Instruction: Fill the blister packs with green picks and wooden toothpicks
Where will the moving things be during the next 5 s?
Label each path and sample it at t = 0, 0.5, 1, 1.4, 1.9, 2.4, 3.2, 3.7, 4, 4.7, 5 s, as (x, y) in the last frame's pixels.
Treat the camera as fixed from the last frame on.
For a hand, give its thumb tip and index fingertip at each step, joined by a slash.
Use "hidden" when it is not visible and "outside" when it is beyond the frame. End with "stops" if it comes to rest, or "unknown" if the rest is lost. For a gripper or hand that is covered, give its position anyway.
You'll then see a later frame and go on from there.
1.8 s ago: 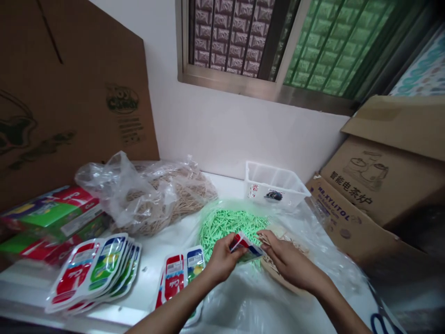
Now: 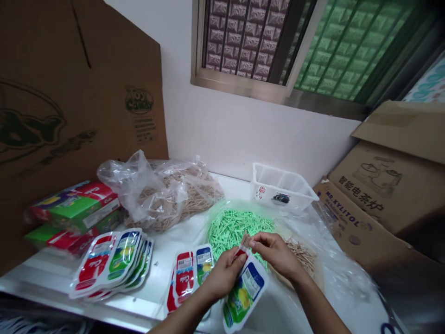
red and green twin pack: (242, 289) (238, 284) (240, 283) (237, 285) (238, 286) (238, 288) (245, 294) (237, 259) (201, 262) (117, 260) (104, 263)
bunch of wooden toothpicks: (246, 241) (245, 243) (246, 243) (246, 245) (248, 247) (250, 248) (248, 253) hidden hidden hidden hidden
left hand: (249, 255)/(254, 259) (250, 256)/(257, 258) (251, 255)/(259, 254) (251, 257)/(259, 255) (252, 260)/(260, 262) (251, 263)/(258, 272) (249, 265)/(253, 269) (232, 254)/(236, 252) (192, 248)/(201, 244) (107, 254)/(98, 236) (127, 257)/(124, 249)
right hand: (251, 243)/(251, 250) (250, 243)/(247, 247) (254, 247)/(254, 249) (252, 245)/(250, 250) (253, 245)/(250, 247) (257, 244)/(251, 239) (251, 245)/(248, 249) (275, 229)/(268, 231) (215, 263)/(216, 263) (127, 254)/(131, 252) (174, 246)/(171, 253)

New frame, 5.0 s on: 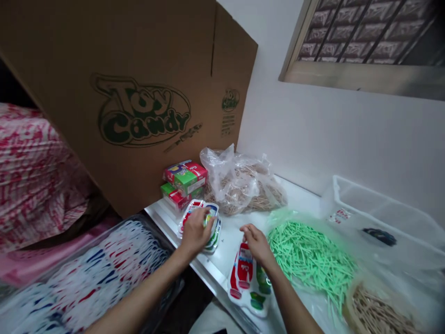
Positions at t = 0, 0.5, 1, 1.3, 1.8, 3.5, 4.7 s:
red and green twin pack: (253, 271) (255, 272) (283, 265) (302, 278) (302, 274) (291, 258) (302, 248)
beige tray of toothpicks: (379, 315) (379, 315) (379, 315) (379, 315) (406, 328) outside outside
left hand: (215, 221)/(212, 214) (243, 248)/(242, 249) (272, 250)/(272, 253) (301, 274)/(301, 260) (308, 270)/(299, 273) (297, 251)/(294, 257) (305, 240)/(300, 243)
right hand: (245, 229)/(241, 233) (274, 269)/(276, 273) (293, 263)/(292, 270) (307, 278)/(304, 283) (374, 331)/(375, 326) (318, 262)/(316, 270) unknown

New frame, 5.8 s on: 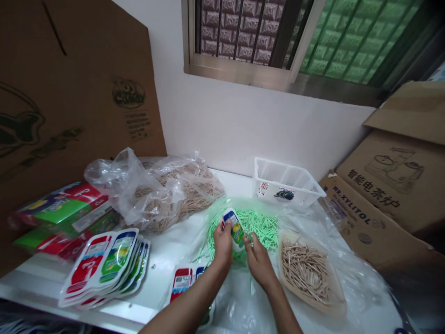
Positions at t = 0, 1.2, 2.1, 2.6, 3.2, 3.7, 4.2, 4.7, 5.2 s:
red and green twin pack: (234, 232) (228, 227) (234, 253) (233, 274) (232, 279) (234, 278) (234, 283) (235, 285) (235, 288)
bunch of green picks: (250, 238) (255, 240) (247, 250) (242, 245) (242, 246) (240, 248) (242, 250) (241, 251) (242, 255)
left hand: (231, 219)/(232, 221) (236, 224)/(234, 229) (226, 257)/(238, 250) (244, 258)/(242, 270) (242, 258)/(242, 274) (245, 260)/(238, 270) (246, 264)/(240, 278) (247, 269)/(242, 281) (246, 272)/(247, 283)
right hand: (247, 241)/(242, 241) (251, 243)/(247, 245) (253, 258)/(250, 256) (246, 247)/(246, 249) (248, 248)/(251, 257) (246, 246)/(246, 251) (252, 246)/(249, 251) (246, 250)/(242, 247) (251, 254)/(248, 247)

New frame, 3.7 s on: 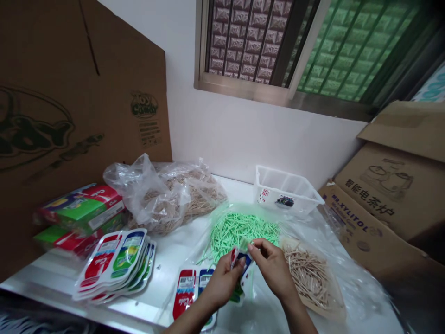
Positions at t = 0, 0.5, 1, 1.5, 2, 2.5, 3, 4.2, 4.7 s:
red and green twin pack: (238, 274) (239, 278) (239, 280) (240, 282) (244, 276) (252, 261) (254, 269) (272, 230) (287, 227)
left hand: (248, 257)/(242, 268) (249, 261)/(244, 275) (251, 265)/(246, 277) (250, 267)/(251, 279) (258, 279)/(250, 278) (251, 264)/(249, 279) (253, 261)/(252, 278) (274, 232)/(276, 235) (290, 228)/(293, 230)
right hand: (250, 245)/(250, 250) (255, 244)/(252, 250) (250, 248)/(246, 246) (255, 252)/(251, 246) (259, 260)/(252, 255) (303, 267)/(304, 275) (290, 267)/(289, 261) (308, 242)/(309, 249) (301, 247)/(292, 245)

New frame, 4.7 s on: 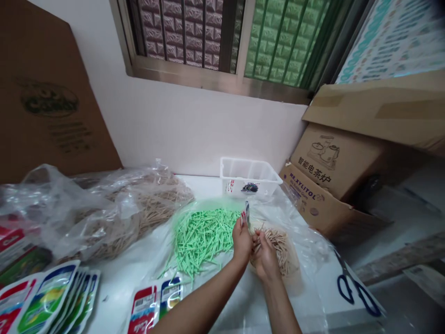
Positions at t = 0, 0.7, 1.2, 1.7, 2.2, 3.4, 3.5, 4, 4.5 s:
red and green twin pack: (245, 217) (218, 243) (206, 257) (206, 262) (202, 263) (200, 301) (200, 299) (197, 295) (192, 300)
bunch of wooden toothpicks: (258, 238) (244, 237) (211, 252) (207, 254) (206, 256) (198, 253) stops
left hand: (247, 218)/(251, 219) (216, 240)/(221, 250) (205, 257)/(208, 262) (204, 261)/(201, 266) (203, 263)/(201, 268) (201, 270)/(203, 274) (199, 270)/(202, 273) (199, 268)/(202, 276) (196, 268)/(202, 276)
right hand: (259, 232)/(253, 233) (247, 241)/(247, 247) (217, 256)/(222, 261) (215, 261)/(220, 261) (213, 265)/(218, 264) (200, 258)/(200, 260) (201, 256)/(202, 259) stops

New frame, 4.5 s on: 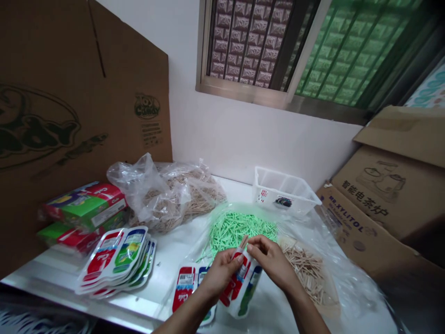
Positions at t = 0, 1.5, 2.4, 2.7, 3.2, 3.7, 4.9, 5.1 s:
red and green twin pack: (241, 282) (243, 282) (244, 283) (244, 282) (246, 284) (234, 264) (250, 263) (252, 262)
left hand: (246, 256)/(247, 266) (244, 254)/(248, 262) (247, 257)/(249, 268) (247, 258)/(250, 269) (246, 258)/(250, 266) (238, 255)/(234, 256) (252, 258)/(246, 255) (256, 259)/(250, 255)
right hand: (250, 247)/(249, 248) (251, 246)/(249, 254) (252, 245)/(249, 248) (253, 244)/(250, 246) (256, 244)/(255, 252) (291, 250)/(288, 253) unknown

